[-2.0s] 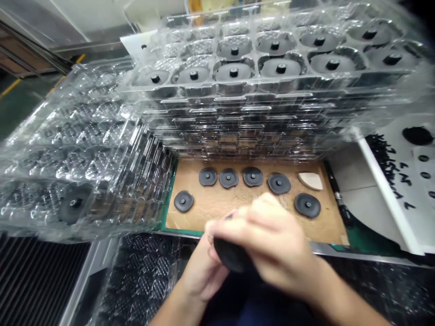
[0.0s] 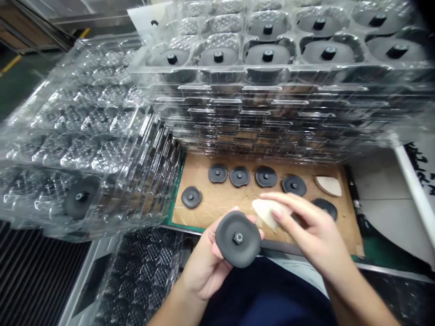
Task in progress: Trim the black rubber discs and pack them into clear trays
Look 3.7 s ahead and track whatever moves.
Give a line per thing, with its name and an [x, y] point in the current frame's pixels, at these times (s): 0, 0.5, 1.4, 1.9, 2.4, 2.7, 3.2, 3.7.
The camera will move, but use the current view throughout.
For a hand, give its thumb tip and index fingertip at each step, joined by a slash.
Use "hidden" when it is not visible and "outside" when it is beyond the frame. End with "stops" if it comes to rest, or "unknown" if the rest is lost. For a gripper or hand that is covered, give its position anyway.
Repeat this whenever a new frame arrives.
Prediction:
black rubber disc: [238, 239] [232, 236] [223, 231] [229, 244] [233, 240] [229, 237] [233, 246] [228, 225]
cream wedge-shaped sponge: [268, 213] [236, 233] [251, 224] [224, 225] [251, 209] [260, 234] [235, 230] [200, 249]
right hand: [268, 207]/[257, 199] [256, 248]/[228, 245] [249, 221]/[242, 214] [244, 244]/[227, 226] [263, 210]/[245, 207] [262, 228]/[254, 220] [251, 233]/[226, 234] [231, 240]/[208, 247]

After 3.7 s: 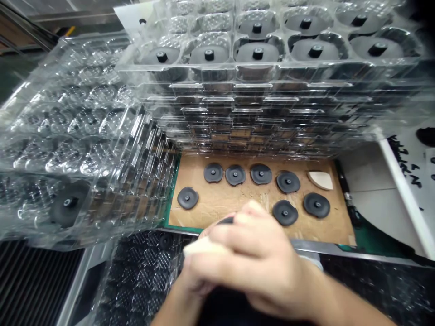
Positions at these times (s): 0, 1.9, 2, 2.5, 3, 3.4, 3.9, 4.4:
black rubber disc: [226, 223] [251, 263] [246, 245] [242, 240] [238, 231] [233, 227] [232, 224] [249, 257]
cream wedge-shaped sponge: [198, 247] hidden [267, 201] [284, 221] [261, 233] [263, 226] [229, 230] [254, 233]
left hand: [218, 236]/[220, 209] [240, 262]/[247, 213] [235, 264]/[245, 213] [233, 260]/[239, 212] [233, 248]/[231, 209] [231, 236]/[228, 204] [229, 244]/[230, 209] [248, 281]/[258, 234]
right hand: [229, 236]/[207, 245] [268, 242]/[240, 245] [272, 209]/[253, 205] [281, 227]/[267, 215] [270, 230]/[251, 227] [263, 224]/[253, 216] [248, 246]/[227, 233] [268, 232]/[238, 237]

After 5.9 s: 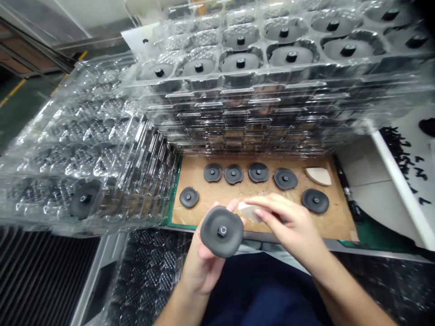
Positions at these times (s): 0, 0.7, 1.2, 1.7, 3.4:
black rubber disc: [222, 232] [208, 225] [202, 233] [235, 271] outside
cream wedge-shaped sponge: [249, 211] [249, 211] [236, 209] [238, 206] [238, 206]
left hand: [208, 247]/[219, 205] [195, 241]/[203, 205] [185, 248]/[193, 203] [253, 306]/[211, 224] outside
right hand: [253, 210]/[241, 205] [246, 212]/[237, 207] [244, 222]/[235, 216] [247, 282]/[242, 267] outside

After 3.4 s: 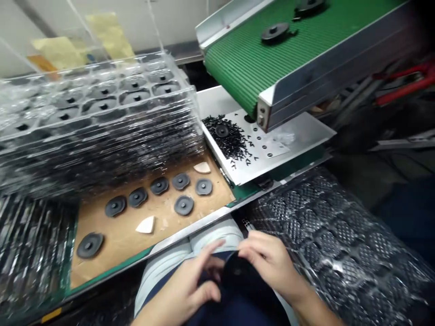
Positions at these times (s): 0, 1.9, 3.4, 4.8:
black rubber disc: [237, 271] [141, 201] [92, 235] [83, 231]
cream wedge-shaped sponge: [146, 225] [146, 225] [138, 238] [139, 210]
right hand: [244, 247]/[238, 254] [149, 214]/[141, 181] [135, 232]/[130, 233] [132, 214]/[128, 213]

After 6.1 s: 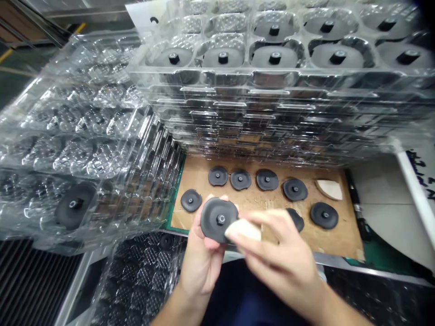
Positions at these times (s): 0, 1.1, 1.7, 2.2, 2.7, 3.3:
black rubber disc: [220, 220] [242, 236] [236, 231] [251, 239] [259, 266] [252, 255]
cream wedge-shaped sponge: [243, 232] [263, 211] [266, 226] [266, 220] [260, 238] [257, 229]
left hand: [216, 237]/[212, 198] [230, 259]/[232, 207] [244, 258]/[220, 206] [244, 257]/[244, 211] [262, 267]/[280, 252] [257, 261]/[269, 231]
right hand: [248, 231]/[231, 224] [269, 244]/[250, 236] [262, 250]/[248, 236] [267, 240]/[246, 238] [271, 252]/[247, 265] [271, 250]/[247, 254]

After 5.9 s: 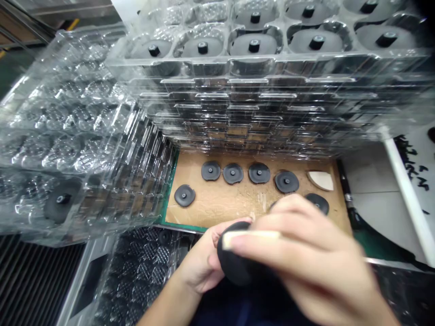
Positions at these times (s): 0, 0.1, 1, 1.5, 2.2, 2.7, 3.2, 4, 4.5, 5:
black rubber disc: [240, 254] [234, 245] [222, 229] [224, 229] [216, 233] [234, 246] [235, 256] [226, 233] [228, 237] [229, 241]
cream wedge-shaped sponge: [243, 238] [229, 233] [232, 227] [228, 233] [225, 261] [241, 229] [236, 208] [249, 206] [230, 233] hidden
left hand: [229, 256]/[251, 222] [229, 255]/[248, 221] [233, 240]/[208, 206] [237, 241]/[213, 209] [221, 243]/[214, 211] [233, 258]/[232, 217] [219, 268]/[239, 221] [223, 241]/[229, 210] unknown
right hand: [265, 243]/[236, 242] [250, 250]/[222, 257] [249, 232]/[231, 216] [240, 239]/[221, 228] [221, 253]/[205, 248] [253, 243]/[233, 239] [251, 218]/[230, 213] [247, 217]/[235, 207] [237, 246]/[210, 253] [236, 216]/[216, 219]

